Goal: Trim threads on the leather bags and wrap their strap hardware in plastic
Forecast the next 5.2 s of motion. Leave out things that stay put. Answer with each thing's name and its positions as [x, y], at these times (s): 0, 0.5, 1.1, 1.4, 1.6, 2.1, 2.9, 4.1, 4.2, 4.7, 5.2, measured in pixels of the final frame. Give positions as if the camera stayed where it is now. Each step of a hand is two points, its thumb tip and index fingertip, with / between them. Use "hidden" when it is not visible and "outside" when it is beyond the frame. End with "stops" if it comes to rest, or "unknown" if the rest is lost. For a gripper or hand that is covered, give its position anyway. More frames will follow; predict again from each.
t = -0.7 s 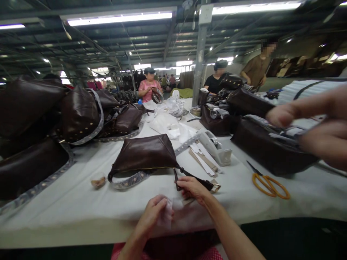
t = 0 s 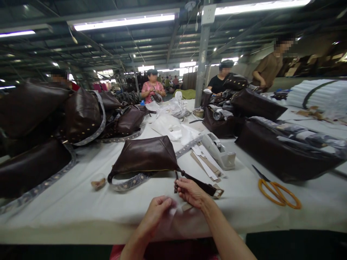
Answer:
small clear plastic sleeve: [170, 209] [175, 206] [175, 209] [174, 210] [173, 210] [172, 210] [174, 210] [172, 206] [170, 204] [173, 193] [174, 183]
left hand: [175, 199]/[174, 207] [180, 200]/[175, 205] [179, 199]/[175, 206] [178, 199]/[178, 205] [178, 197]/[177, 204] [178, 195]/[174, 201] [178, 196]/[177, 202] [176, 184]/[174, 190] [176, 184]/[173, 190] [175, 176]/[174, 181] [173, 168]/[172, 175]
right hand: [174, 181]/[177, 184] [178, 181]/[180, 184] [178, 181]/[181, 185] [177, 180]/[180, 185] [177, 180]/[180, 185] [178, 180]/[181, 185] [177, 179]/[180, 185] [178, 180]/[177, 185] [182, 177]/[176, 173] [181, 177]/[171, 175] [184, 175]/[179, 176]

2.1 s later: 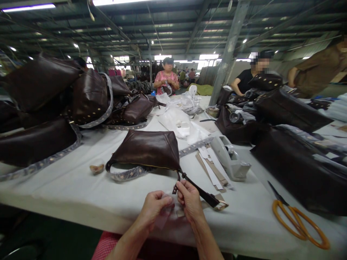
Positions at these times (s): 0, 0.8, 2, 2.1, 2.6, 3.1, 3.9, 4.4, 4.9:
small clear plastic sleeve: [165, 212] [167, 213] [165, 208] [164, 205] [170, 193] [172, 182] [171, 183] [169, 183] [169, 183]
left hand: [175, 198]/[169, 202] [175, 199]/[173, 204] [174, 185]/[171, 191] [174, 186]/[170, 191] [175, 176]/[172, 181] [173, 167]/[172, 174] [177, 171]/[174, 175] [174, 174]/[172, 174] [174, 176]/[173, 175]
right hand: [177, 181]/[179, 187] [176, 181]/[178, 186] [177, 181]/[176, 186] [182, 179]/[176, 174] [181, 178]/[171, 174] [185, 177]/[178, 176] [177, 180]/[175, 181] [174, 173]/[174, 174] [174, 170]/[174, 173]

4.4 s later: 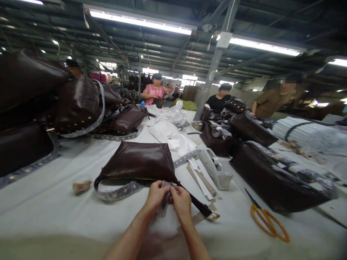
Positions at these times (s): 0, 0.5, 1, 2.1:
small clear plastic sleeve: [166, 197] [165, 197] [165, 195] [168, 189]

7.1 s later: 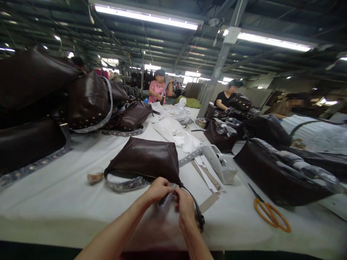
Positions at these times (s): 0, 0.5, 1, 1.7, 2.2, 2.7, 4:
left hand: [172, 190]/[169, 192] [167, 202]/[170, 196] [171, 200]/[165, 203] [169, 201]/[164, 201] [165, 199]/[162, 190] [162, 202]/[164, 207] [176, 186]/[171, 198]

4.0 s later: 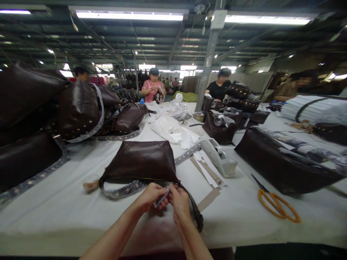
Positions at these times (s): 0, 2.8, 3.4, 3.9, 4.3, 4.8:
small clear plastic sleeve: [162, 197] [171, 185] [171, 186] [172, 186] [172, 186] [169, 190]
right hand: [169, 183]/[169, 187] [229, 162]/[225, 165] unknown

